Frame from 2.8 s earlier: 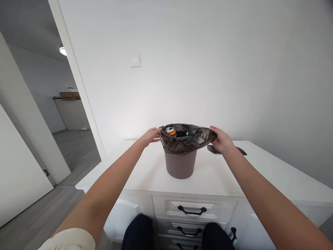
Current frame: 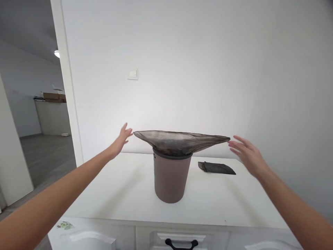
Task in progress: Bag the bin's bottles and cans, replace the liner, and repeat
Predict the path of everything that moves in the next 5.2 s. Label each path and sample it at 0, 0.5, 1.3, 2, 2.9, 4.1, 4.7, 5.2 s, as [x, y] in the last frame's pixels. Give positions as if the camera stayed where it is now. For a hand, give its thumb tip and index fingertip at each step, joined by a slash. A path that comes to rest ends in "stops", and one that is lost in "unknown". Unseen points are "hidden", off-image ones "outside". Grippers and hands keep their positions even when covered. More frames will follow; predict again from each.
black trash bag filled with cans and bottles: [174, 142] [174, 143] [175, 146] [174, 148] [171, 148] [176, 148] stops
left hand: [133, 130]/[133, 125] [149, 132]/[153, 131] [163, 131]/[166, 126] [175, 129]/[174, 136] [174, 128]/[179, 136] [171, 142]/[175, 140] [167, 146]/[173, 144] [166, 148]/[171, 148]

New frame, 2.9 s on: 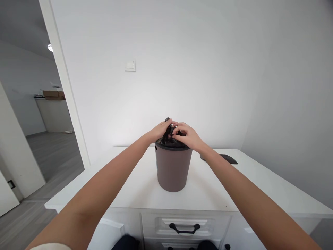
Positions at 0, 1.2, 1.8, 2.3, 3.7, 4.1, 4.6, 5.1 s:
left hand: [174, 119]/[179, 127] [171, 133]/[175, 131] [167, 137]/[173, 136] [166, 139]/[171, 139] [160, 134]/[160, 136] [162, 135]/[161, 137] [154, 136]/[151, 139] [146, 138]/[142, 141]
right hand: [175, 136]/[174, 136] [179, 130]/[174, 127] [178, 129]/[177, 126] [177, 128]/[177, 127] [190, 134]/[184, 133] [190, 137]/[182, 136] [196, 138]/[191, 140] [202, 139]/[198, 141]

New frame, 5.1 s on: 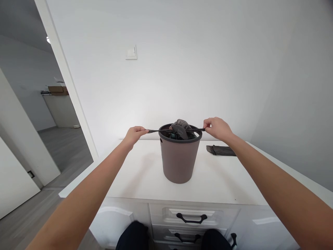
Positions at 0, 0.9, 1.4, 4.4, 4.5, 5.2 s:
black trash bag filled with cans and bottles: [180, 131] [178, 130] [179, 129] [295, 182] stops
empty black bin liner: [222, 151] [222, 151] [222, 151] [222, 151] [222, 151] outside
left hand: [150, 130]/[147, 133] [166, 97]/[168, 100] [167, 107]/[165, 101] [158, 197]/[158, 185] [158, 196]/[159, 184] [202, 247]/[202, 235]
right hand: [210, 131]/[206, 132] [185, 113]/[186, 112] [179, 120]/[180, 120] unknown

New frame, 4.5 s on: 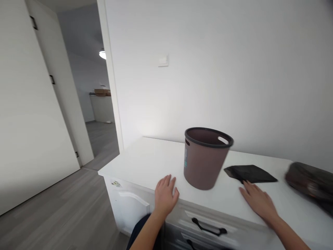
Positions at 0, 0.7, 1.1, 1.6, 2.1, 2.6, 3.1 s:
empty black bin liner: [250, 174] [220, 214] [199, 226] [182, 204] [181, 235] [181, 229] [179, 240]
left hand: [176, 191]/[178, 180] [220, 249]/[221, 239] outside/[206, 238] [146, 230]/[145, 224] [88, 231]/[80, 226] outside/[163, 237] [130, 197]/[132, 195]
right hand: [246, 190]/[245, 186] outside outside [234, 231]/[231, 235] [196, 217]/[201, 221] [194, 217]/[193, 223] outside/[231, 241]

